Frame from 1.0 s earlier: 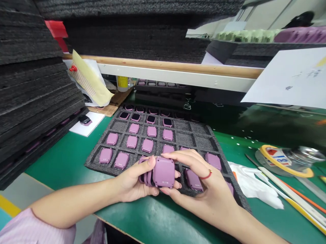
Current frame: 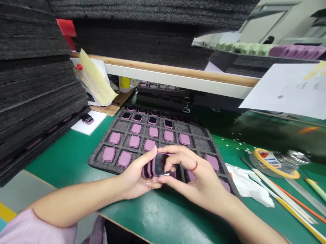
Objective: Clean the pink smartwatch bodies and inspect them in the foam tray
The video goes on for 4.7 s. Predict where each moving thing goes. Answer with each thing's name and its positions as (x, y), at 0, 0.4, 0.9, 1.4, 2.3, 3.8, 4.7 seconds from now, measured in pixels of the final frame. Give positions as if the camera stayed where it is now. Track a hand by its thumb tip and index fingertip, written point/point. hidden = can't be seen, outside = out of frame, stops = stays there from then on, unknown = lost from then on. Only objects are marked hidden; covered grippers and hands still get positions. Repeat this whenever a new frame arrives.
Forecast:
pink smartwatch body: (161, 165) (164, 170) (163, 170) (166, 170) (160, 172) (167, 170) (203, 143)
pink smartwatch body: (152, 167) (152, 172) (153, 171) (155, 173) (149, 171) (156, 173) (161, 165)
pink smartwatch body: (146, 170) (147, 173) (148, 173) (150, 175) hidden (150, 174) (151, 166)
left hand: (159, 145)/(168, 166) (164, 151)/(178, 166) (161, 148)/(174, 165) (165, 150)/(174, 167) (163, 150)/(175, 166) (168, 153)/(168, 167) (163, 148)/(164, 165)
right hand: (159, 178)/(167, 173) (193, 147)/(193, 153) (153, 183)/(159, 146) (157, 171)/(156, 154) (195, 151)/(197, 146) (173, 172)/(170, 153) (157, 184)/(166, 169)

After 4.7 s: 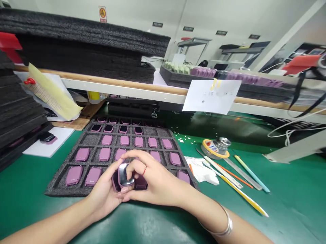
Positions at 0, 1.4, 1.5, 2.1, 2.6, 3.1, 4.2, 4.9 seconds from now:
pink smartwatch body: (125, 176) (128, 178) (128, 177) (129, 177) (129, 177) (131, 177) (147, 134) (147, 134)
pink smartwatch body: (116, 180) (114, 185) (115, 184) (113, 185) (115, 186) (114, 186) (128, 178) (129, 176)
left hand: (127, 158)/(130, 175) (120, 156)/(137, 170) (120, 156)/(137, 170) (119, 157)/(135, 171) (118, 157)/(135, 169) (122, 158)/(132, 180) (125, 157)/(142, 174) (126, 156)/(142, 169)
right hand: (121, 198)/(128, 179) (123, 192)/(123, 164) (123, 193)/(123, 163) (145, 174)/(135, 171) (138, 195)/(117, 194) (125, 188)/(123, 165) (134, 168)/(135, 158) (161, 139)/(166, 147)

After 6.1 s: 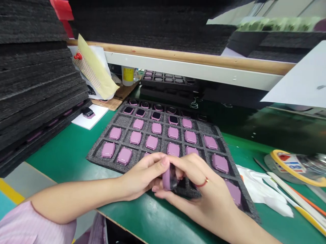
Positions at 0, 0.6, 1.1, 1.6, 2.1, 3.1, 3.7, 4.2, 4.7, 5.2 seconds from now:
pink smartwatch body: (169, 176) (169, 170) (205, 125) hidden hidden (205, 126) stops
set of four pink smartwatch bodies: (149, 115) (149, 115) (149, 115) (149, 115) (150, 107) (134, 97) (173, 149) (176, 155) (177, 158) (163, 161)
left hand: (172, 155)/(174, 173) (166, 144)/(172, 167) (173, 152)/(170, 168) (176, 156)/(169, 172) (184, 164)/(170, 173) (186, 168)/(170, 176) (160, 135)/(171, 144) (159, 141)/(172, 146) (164, 146)/(174, 146) (185, 182)/(178, 156)
right hand: (162, 184)/(165, 159) (168, 174)/(166, 153) (204, 122)/(203, 120) (165, 116)/(165, 112) (145, 111)/(146, 107) (127, 103)/(131, 96) (154, 162)/(167, 123) (156, 166)/(174, 119) (158, 167)/(179, 119) (157, 189)/(168, 128)

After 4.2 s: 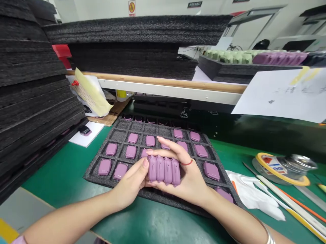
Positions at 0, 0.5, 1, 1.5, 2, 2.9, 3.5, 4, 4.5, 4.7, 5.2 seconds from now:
set of four pink smartwatch bodies: (163, 170) (162, 172) (153, 175) (153, 181) (156, 174) (157, 176) (157, 177) (151, 178) (148, 181) (152, 178) (153, 177)
left hand: (148, 157)/(163, 160) (153, 162)/(165, 160) (175, 195)/(168, 169) (171, 189)/(173, 171) (174, 202)/(161, 146) (154, 167)/(163, 162) (162, 175)/(161, 161) (167, 183)/(161, 162) unknown
right hand: (149, 181)/(158, 138) (151, 182)/(161, 139) (150, 204)/(153, 147) (164, 171)/(149, 144) (148, 189)/(165, 135) (149, 185)/(163, 139) (148, 184)/(160, 139) (144, 185)/(157, 143) (146, 183)/(156, 144) (147, 186)/(156, 142) (146, 190)/(153, 142)

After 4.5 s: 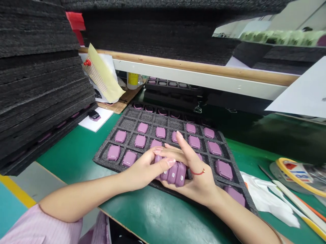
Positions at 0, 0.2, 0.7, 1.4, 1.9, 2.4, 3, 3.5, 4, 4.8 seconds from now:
set of four pink smartwatch bodies: (171, 171) (172, 169) (172, 168) (173, 172) (173, 174) (169, 172) (171, 172) (174, 175) (173, 172) (176, 180)
small white wipe: (283, 212) (283, 212) (283, 212) (290, 210) (197, 177) (187, 172) (177, 168) (209, 153) hidden hidden
right hand: (158, 172)/(178, 133) (159, 175)/(179, 131) (160, 179)/(175, 131) (285, 204)/(284, 205) (198, 179)/(193, 176) (179, 174)/(174, 176) (180, 167)/(175, 171) (201, 154)/(201, 147) (235, 166)/(254, 168) (163, 188)/(180, 144)

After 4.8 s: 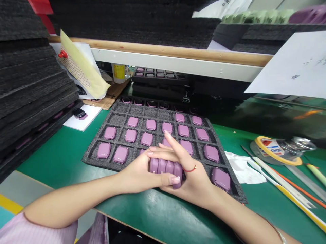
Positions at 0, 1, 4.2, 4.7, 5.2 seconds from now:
set of four pink smartwatch bodies: (166, 171) (166, 175) (157, 166) (147, 151) (162, 147)
left hand: (184, 180)/(180, 166) (182, 194)/(173, 162) (168, 174)/(161, 138) (152, 160)/(150, 131) unknown
right hand: (154, 180)/(165, 134) (184, 141)/(159, 135) (144, 178)/(146, 154) (136, 159)/(143, 138) (167, 161)/(173, 140)

